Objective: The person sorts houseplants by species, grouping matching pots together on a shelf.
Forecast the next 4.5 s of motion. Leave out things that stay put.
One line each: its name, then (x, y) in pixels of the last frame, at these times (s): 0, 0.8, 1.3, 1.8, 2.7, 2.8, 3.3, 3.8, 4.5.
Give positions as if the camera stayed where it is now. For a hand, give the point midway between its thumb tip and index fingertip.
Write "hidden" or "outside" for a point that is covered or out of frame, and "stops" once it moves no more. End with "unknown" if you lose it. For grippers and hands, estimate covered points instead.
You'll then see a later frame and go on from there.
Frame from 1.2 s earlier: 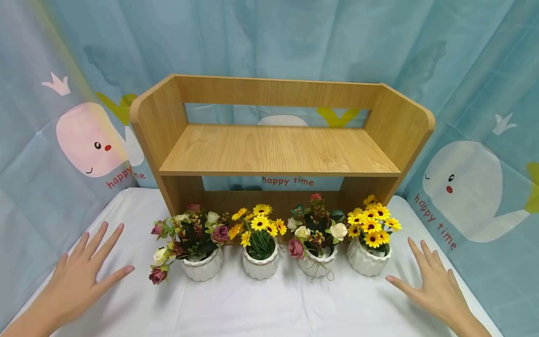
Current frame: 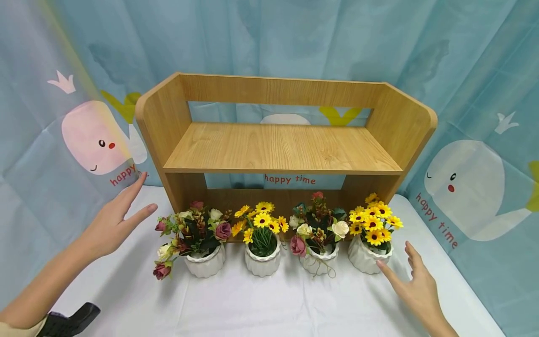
white pot of yellow sunflowers: (371, 240) (371, 240) (371, 240) (371, 240) (372, 240) (372, 240) (374, 240) (382, 242) (394, 237)
left hand: (140, 188) (152, 169) (159, 160) (163, 156) stops
right hand: (392, 253) (387, 252) (381, 251) (378, 250) (373, 251) (373, 251) (377, 251) (385, 253) (401, 250)

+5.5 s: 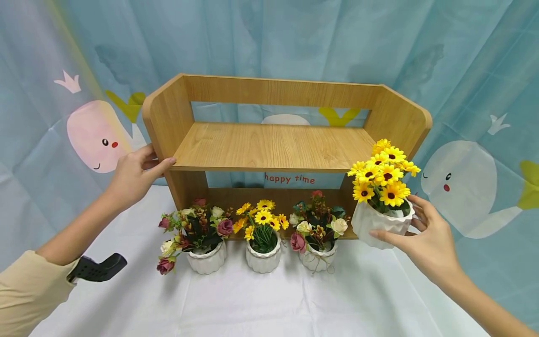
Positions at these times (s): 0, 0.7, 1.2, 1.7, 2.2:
white pot of yellow sunflowers: (383, 200) (370, 171) (351, 155) (336, 141) (322, 123)
right hand: (389, 214) (375, 182) (358, 166) (343, 152) (327, 133)

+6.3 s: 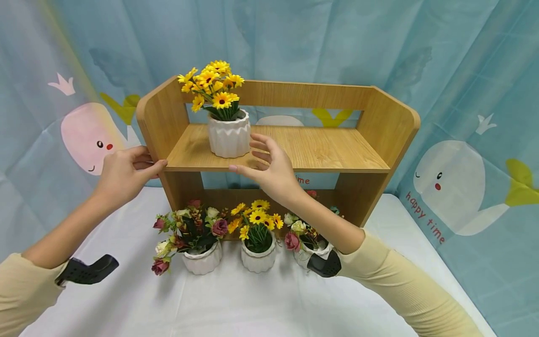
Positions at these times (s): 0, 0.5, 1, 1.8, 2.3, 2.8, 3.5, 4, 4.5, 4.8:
right hand: (236, 149) (236, 179) (240, 215) (243, 249) (246, 258) (251, 258) (249, 261) stops

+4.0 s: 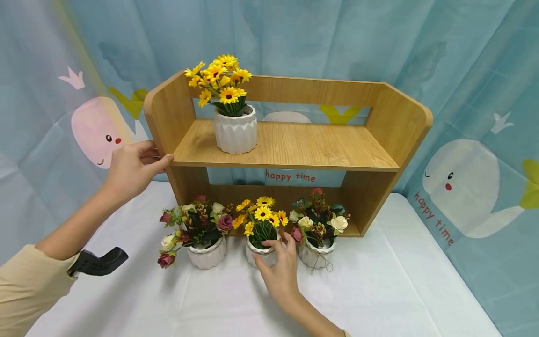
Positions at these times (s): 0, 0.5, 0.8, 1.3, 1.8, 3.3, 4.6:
white pot of yellow sunflowers with twine rim: (261, 235) (260, 235) (259, 237) (258, 237) (257, 236) (259, 223) (271, 192)
right hand: (250, 254) (252, 256) (251, 258) (251, 260) (251, 258) (256, 246) (273, 217)

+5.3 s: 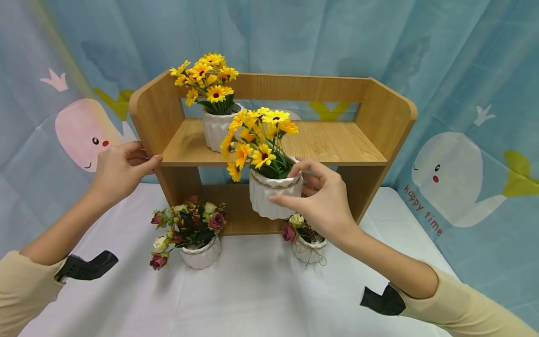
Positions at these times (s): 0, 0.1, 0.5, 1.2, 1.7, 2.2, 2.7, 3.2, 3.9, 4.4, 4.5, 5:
white pot of yellow sunflowers with twine rim: (269, 167) (272, 163) (279, 142) (292, 115) (304, 104) (314, 102) (318, 108) stops
right hand: (277, 191) (279, 188) (287, 168) (300, 137) (308, 122) (317, 116) (320, 123) (323, 120) (337, 142) (341, 169) (339, 175) (334, 202)

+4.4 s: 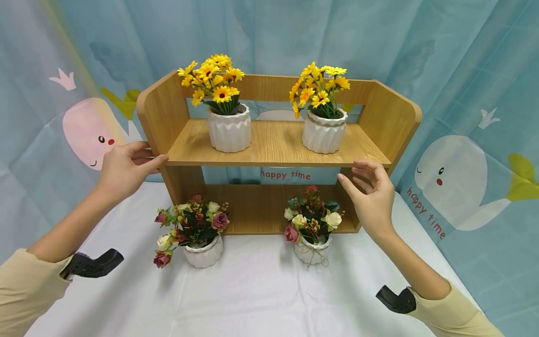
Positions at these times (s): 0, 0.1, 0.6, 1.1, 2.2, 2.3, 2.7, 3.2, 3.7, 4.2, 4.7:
white pot of roses with twine bow: (312, 231) (312, 231) (312, 231) (312, 231) (312, 231) (310, 230) (311, 230) (311, 230) (310, 230) (303, 224) (292, 209)
right hand: (345, 170) (343, 176) (337, 203) (333, 225) (316, 248) (313, 250) (311, 254) (310, 254) (310, 252) (306, 246) (294, 230)

